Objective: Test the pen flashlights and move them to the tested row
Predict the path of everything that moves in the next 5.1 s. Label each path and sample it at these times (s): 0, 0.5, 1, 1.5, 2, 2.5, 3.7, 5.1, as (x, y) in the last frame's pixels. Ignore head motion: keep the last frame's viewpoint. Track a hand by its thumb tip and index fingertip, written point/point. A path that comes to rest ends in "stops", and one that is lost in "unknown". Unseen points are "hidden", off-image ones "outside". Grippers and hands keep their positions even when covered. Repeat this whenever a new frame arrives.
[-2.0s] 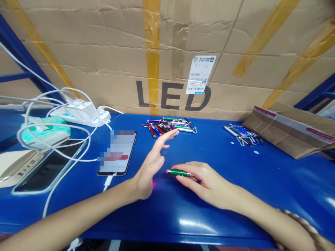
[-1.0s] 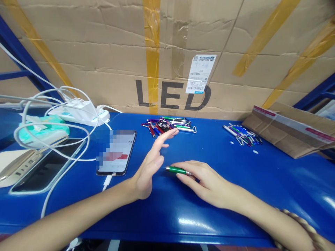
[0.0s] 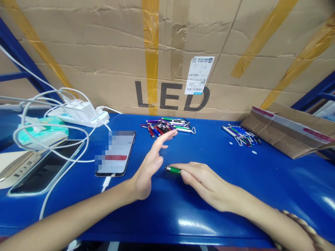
green pen flashlight: (177, 171) (190, 146) (225, 129) stops
silver pen flashlight: (184, 130) (184, 130) (184, 130) (190, 136) (185, 146) (189, 156) (180, 163) (175, 172)
left hand: (163, 155)/(175, 131) (170, 150)/(175, 135) (171, 152)/(178, 145) (172, 154)/(179, 150) (176, 145)/(175, 141) (182, 157)/(184, 154) (159, 144)/(176, 133) (161, 152)/(177, 133)
right hand: (178, 172)/(164, 169) (193, 146)/(191, 144) (220, 131)/(218, 127) (193, 138)/(193, 138) (188, 148)/(187, 145) (184, 158)/(172, 145) (176, 167)/(165, 157) (176, 176)/(160, 168)

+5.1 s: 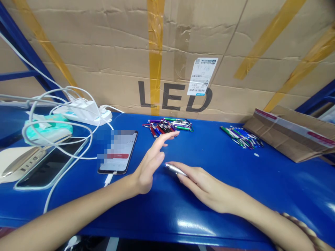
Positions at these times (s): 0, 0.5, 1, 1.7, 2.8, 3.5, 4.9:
left hand: (164, 150)/(179, 133) (164, 150)/(179, 134) (165, 150)/(179, 134) (165, 151)/(179, 133) (161, 162)/(179, 132) (163, 161)/(180, 133) (165, 157)/(180, 134)
right hand: (177, 175)/(161, 166) (174, 176)/(164, 174) (175, 174)/(167, 173) (178, 175)/(165, 164) (176, 179)/(165, 173) (175, 182)/(163, 174) (177, 177)/(167, 174)

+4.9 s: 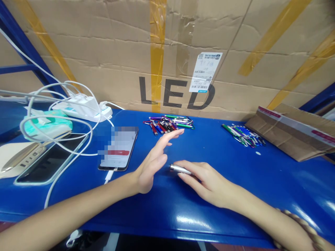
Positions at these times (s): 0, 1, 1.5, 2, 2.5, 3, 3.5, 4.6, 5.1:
silver pen flashlight: (181, 169) (179, 168) (180, 164) (183, 159) (182, 162) (210, 140) (225, 127) (181, 155) (182, 159)
left hand: (167, 154)/(183, 131) (162, 151)/(179, 125) (152, 130)/(175, 111) (158, 132)/(178, 118) (159, 133)/(177, 121) (164, 129)/(171, 125) (163, 145)/(164, 137) (185, 158)/(183, 154) (164, 143)/(178, 129)
right hand: (178, 174)/(168, 171) (178, 174)/(167, 167) (180, 171)/(168, 160) (184, 164)/(172, 156) (186, 163)/(172, 155) (219, 133)/(216, 131) (221, 131)/(223, 126) (184, 158)/(174, 154) (181, 166)/(170, 156)

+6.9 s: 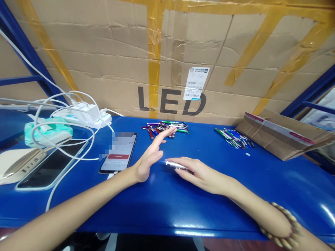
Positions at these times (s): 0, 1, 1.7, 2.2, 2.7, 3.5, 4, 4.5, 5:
silver pen flashlight: (176, 165) (173, 169) (175, 172) (174, 169) (188, 147) (217, 132) stops
green pen flashlight: (182, 131) (182, 131) (182, 131) (182, 131) (182, 131) (177, 129) (176, 145) (176, 152) (177, 152)
left hand: (164, 149)/(175, 127) (165, 155)/(174, 129) (165, 155)/(174, 129) (165, 156)/(174, 129) (166, 142)/(171, 127) (153, 125)/(161, 123) (174, 146)/(174, 142) (172, 152)/(175, 150) (173, 153)/(176, 149)
right hand: (176, 172)/(163, 162) (176, 173)/(163, 157) (174, 176)/(161, 166) (178, 174)/(165, 156) (189, 149)/(183, 141) (177, 135)/(177, 128) (172, 148)/(172, 144) (175, 155)/(171, 161) (175, 155)/(169, 155)

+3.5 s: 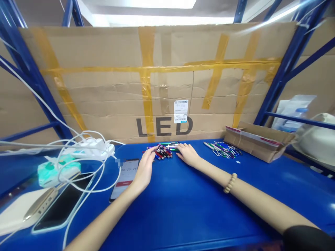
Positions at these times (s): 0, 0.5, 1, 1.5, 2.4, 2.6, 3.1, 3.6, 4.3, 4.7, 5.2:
green pen flashlight: (174, 149) (176, 165) (181, 171) (180, 173) (177, 171) (177, 174) (183, 181) (181, 178) (178, 175) (174, 175) (173, 182)
smartphone with lit screen: (125, 178) (125, 178) (125, 178) (125, 178) (125, 178) (125, 178) (127, 176) (129, 169) (131, 160) stops
white charging cable: (120, 205) (120, 205) (120, 205) (120, 205) (120, 205) (120, 205) (123, 193) (125, 186) (128, 175) stops
left hand: (153, 151)/(159, 147) (173, 165)/(172, 162) (172, 171)/(174, 169) (173, 172)/(176, 168) (134, 205)/(116, 199) (127, 208)/(95, 217) (133, 186)/(114, 191) unknown
right hand: (175, 155)/(174, 148) (172, 167)/(171, 164) (175, 173)/(173, 179) (175, 173)/(171, 174) (174, 167)/(168, 165) (174, 170)/(168, 168) (175, 173)/(168, 172) (175, 173)/(169, 169) (175, 176)/(169, 175) (175, 182)/(167, 174) (173, 186)/(163, 185)

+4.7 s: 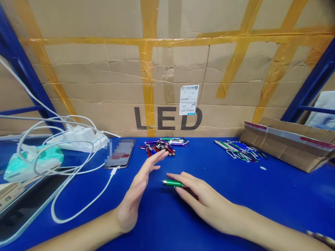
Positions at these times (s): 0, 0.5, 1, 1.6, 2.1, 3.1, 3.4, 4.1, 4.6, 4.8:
green pen flashlight: (174, 183) (170, 194) (171, 196) (171, 199) (170, 196) (170, 199) (170, 205) (169, 196) stops
left hand: (149, 177)/(162, 149) (152, 188)/(163, 153) (153, 182)/(165, 148) (153, 188)/(165, 152) (153, 187)/(165, 152) (155, 189)/(167, 153) stops
right hand: (176, 190)/(165, 176) (172, 196)/(158, 192) (169, 203)/(161, 201) (169, 202)/(159, 203) (171, 200)/(159, 197) (170, 206)/(160, 202) (168, 209)/(158, 207) (171, 199)/(158, 195) (170, 204)/(157, 198) (169, 205)/(158, 199)

